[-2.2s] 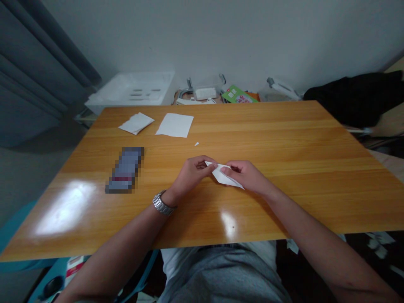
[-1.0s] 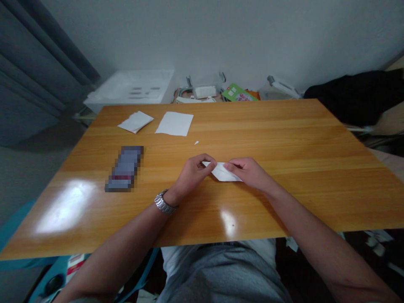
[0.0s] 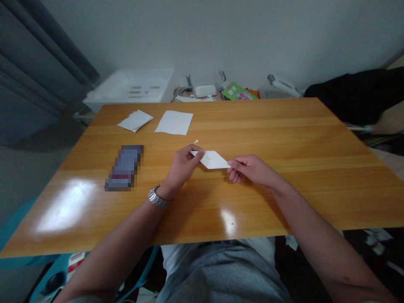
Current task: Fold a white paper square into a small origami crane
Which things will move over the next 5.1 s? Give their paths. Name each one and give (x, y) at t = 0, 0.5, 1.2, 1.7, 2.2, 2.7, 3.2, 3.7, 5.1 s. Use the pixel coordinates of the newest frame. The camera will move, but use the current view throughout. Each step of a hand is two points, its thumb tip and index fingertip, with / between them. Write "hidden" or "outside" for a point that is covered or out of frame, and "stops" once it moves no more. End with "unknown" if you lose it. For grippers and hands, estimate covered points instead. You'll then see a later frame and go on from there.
left hand: (205, 151)/(203, 155) (203, 151)/(203, 154) (207, 159)/(206, 161) (207, 160)/(206, 162) (215, 170)/(218, 162) (212, 173)/(217, 161) (209, 181)/(212, 164) (200, 183)/(205, 166) (209, 168)/(204, 167)
right hand: (228, 161)/(229, 173) (228, 161)/(230, 170) (231, 159)/(234, 166) (218, 171)/(214, 155) (215, 176)/(216, 158) (214, 174)/(214, 156) (214, 175)/(215, 156) (216, 175)/(215, 155) (223, 167)/(218, 163)

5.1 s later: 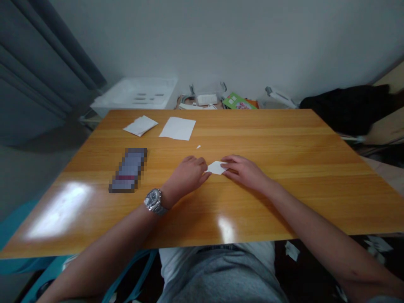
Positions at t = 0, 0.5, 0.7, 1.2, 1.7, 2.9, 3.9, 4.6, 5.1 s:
left hand: (211, 173)/(206, 172) (213, 174)/(215, 169) (211, 173)/(214, 169) (212, 167)/(215, 158) (214, 176)/(217, 174) (213, 175)/(217, 165) (211, 171)/(214, 168) (211, 173)/(216, 167) (213, 175)/(217, 171)
right hand: (225, 172)/(219, 168) (225, 170)/(218, 168) (224, 171)/(219, 168) (227, 166)/(222, 165) (228, 166)/(223, 164) (223, 173)/(219, 169) (224, 174)/(219, 171) (226, 173)/(229, 176) (225, 177)/(223, 178)

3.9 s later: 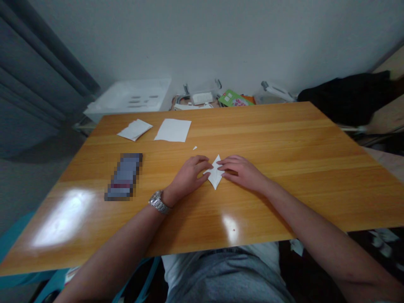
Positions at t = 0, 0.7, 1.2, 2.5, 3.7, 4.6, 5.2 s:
left hand: (210, 173)/(212, 169) (209, 174)/(214, 167) (211, 177)/(215, 172) (215, 185)/(215, 183) (215, 180)/(215, 180) (216, 182)/(215, 182) (216, 178)/(214, 176)
right hand: (222, 175)/(217, 172) (224, 174)/(228, 177) (224, 177)/(222, 179) (223, 179)/(221, 179) (222, 187)/(220, 180) (223, 185)/(220, 180) (221, 183)/(216, 174)

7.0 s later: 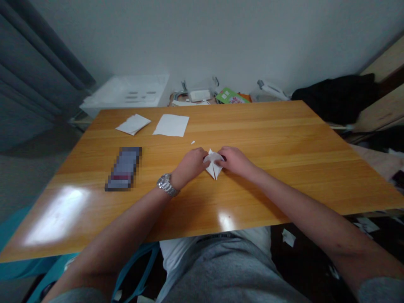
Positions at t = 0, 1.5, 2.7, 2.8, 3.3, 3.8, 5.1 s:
left hand: (207, 160)/(207, 163) (209, 155)/(208, 152) (206, 160)/(206, 154) (206, 160)/(204, 156) (211, 159)/(208, 155) (213, 155)/(212, 156) (211, 157)/(212, 156)
right hand: (216, 161)/(219, 163) (215, 162)/(216, 159) (217, 161)/(216, 155) stops

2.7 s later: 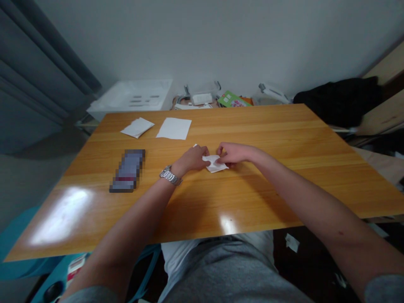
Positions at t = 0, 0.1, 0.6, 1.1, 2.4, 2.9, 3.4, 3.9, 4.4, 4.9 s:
left hand: (208, 163)/(208, 157) (208, 163)/(206, 158) (213, 161)/(210, 157) (215, 157)/(214, 159) (212, 160)/(214, 158) (213, 159)/(214, 157) (211, 160)/(213, 157) (210, 161)/(213, 156) (218, 159)/(215, 157) (215, 157)/(213, 157)

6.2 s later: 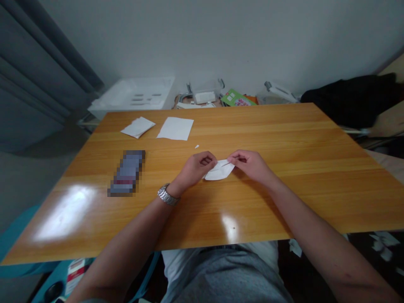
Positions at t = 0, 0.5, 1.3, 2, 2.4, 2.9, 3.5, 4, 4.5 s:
white folded origami paper: (220, 170) (219, 175) (219, 177) (222, 171) (223, 172) (224, 170) (225, 171) (225, 170) (227, 174)
right hand: (229, 160)/(228, 162) (225, 167)/(223, 170) (222, 171)/(221, 172) (226, 165)/(225, 166) (224, 168)/(221, 171) (225, 165)/(223, 168) stops

